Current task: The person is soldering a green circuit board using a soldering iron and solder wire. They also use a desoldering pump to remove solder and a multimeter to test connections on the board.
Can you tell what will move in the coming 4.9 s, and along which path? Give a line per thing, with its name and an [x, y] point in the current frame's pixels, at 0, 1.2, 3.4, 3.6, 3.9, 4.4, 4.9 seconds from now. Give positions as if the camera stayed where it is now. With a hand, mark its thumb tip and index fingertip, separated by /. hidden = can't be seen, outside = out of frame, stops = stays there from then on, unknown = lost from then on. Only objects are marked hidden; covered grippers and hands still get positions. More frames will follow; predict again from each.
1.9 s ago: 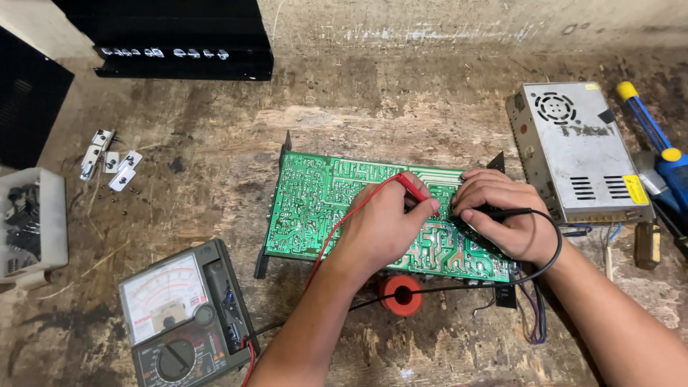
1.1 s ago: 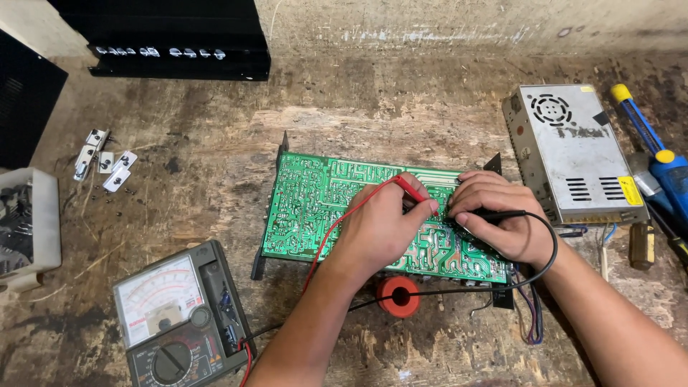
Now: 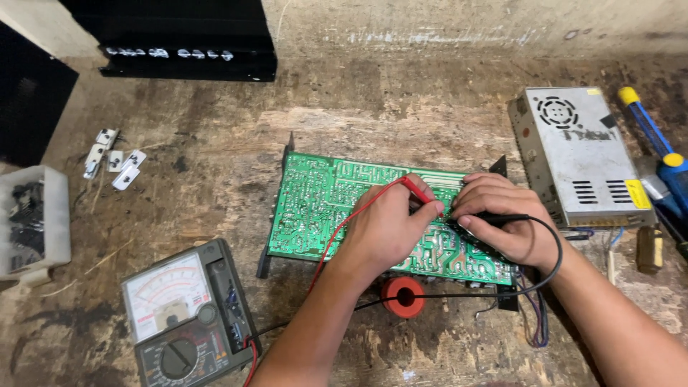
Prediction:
blue and yellow desoldering pump: [670, 158] [670, 158] [684, 171] outside [544, 362] outside outside
right hand: [457, 219]/[457, 220] [455, 218]/[455, 220] outside outside outside outside outside

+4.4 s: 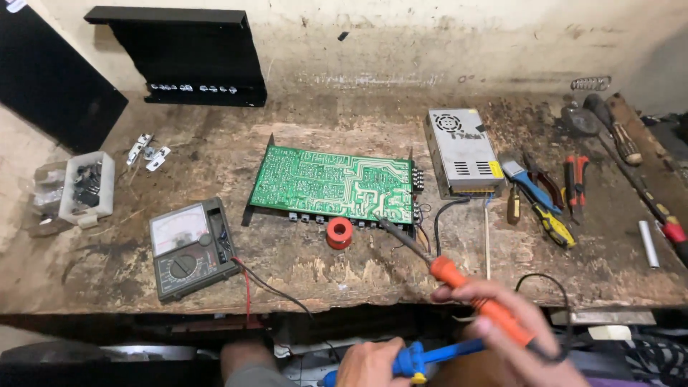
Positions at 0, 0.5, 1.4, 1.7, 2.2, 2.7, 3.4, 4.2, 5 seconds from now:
blue and yellow desoldering pump: [414, 359] [437, 342] [288, 126] [294, 129] [296, 130] [301, 131] [319, 139] [473, 324] [284, 114]
orange-handled soldering iron: [459, 282] [445, 280] [463, 181] [449, 185] [447, 186] [449, 187] [451, 189] [465, 245] [453, 195]
left hand: [416, 381]/[396, 361] [449, 353]/[440, 340] [283, 123]/[299, 109] [288, 126]/[301, 112] [291, 127]/[304, 113] [297, 130]/[311, 116] [323, 131]/[327, 124] [416, 325]/[411, 319] [282, 114]/[296, 103]
right hand: [478, 326]/[453, 296] [460, 326]/[441, 293] [478, 174]/[468, 175] [462, 178]/[451, 178] [459, 179]/[449, 178] [462, 179]/[451, 180] [463, 180]/[454, 181] [492, 266]/[464, 247] [466, 199]/[460, 191]

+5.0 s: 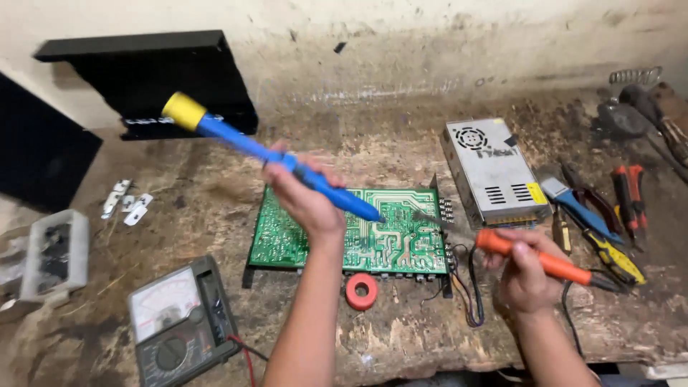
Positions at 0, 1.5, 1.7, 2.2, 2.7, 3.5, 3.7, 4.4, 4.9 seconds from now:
blue and yellow desoldering pump: [279, 161] [295, 173] [296, 173] [296, 172] [304, 175] [254, 173] [274, 170] [300, 172] [302, 174]
orange-handled soldering iron: [501, 245] [477, 257] [477, 257] [475, 256] [474, 257] [483, 263] [485, 278] [463, 280] [461, 281]
left hand: [277, 171]/[293, 150] [290, 184]/[301, 158] [291, 184]/[302, 159] [290, 185]/[303, 159] [303, 188]/[309, 161] [242, 181]/[270, 158] [271, 178]/[285, 158] [303, 179]/[307, 160] [308, 180]/[309, 162]
right hand: [521, 252]/[509, 238] [496, 259]/[485, 249] [494, 259]/[484, 248] [493, 259]/[482, 248] [490, 259]/[480, 247] [504, 280]/[498, 259] [499, 292]/[498, 273] [471, 291]/[469, 280] [470, 298]/[468, 281]

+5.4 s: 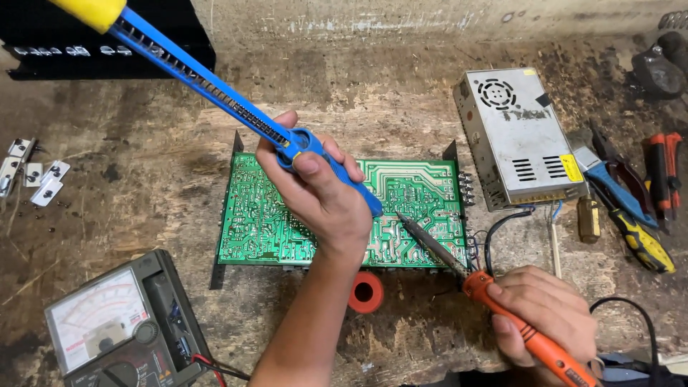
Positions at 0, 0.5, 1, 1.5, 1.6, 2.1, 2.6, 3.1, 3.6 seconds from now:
orange-handled soldering iron: [489, 293] [507, 284] [508, 277] [513, 265] [513, 264] [513, 260] [509, 270] [538, 273] [515, 277]
right hand: [499, 316]/[492, 296] [525, 310]/[516, 286] [531, 295]/[523, 273] [541, 281]/[530, 256] [543, 278]/[533, 254] [541, 276]/[534, 257] [534, 285]/[524, 265] [554, 296]/[549, 274] [546, 297]/[535, 273]

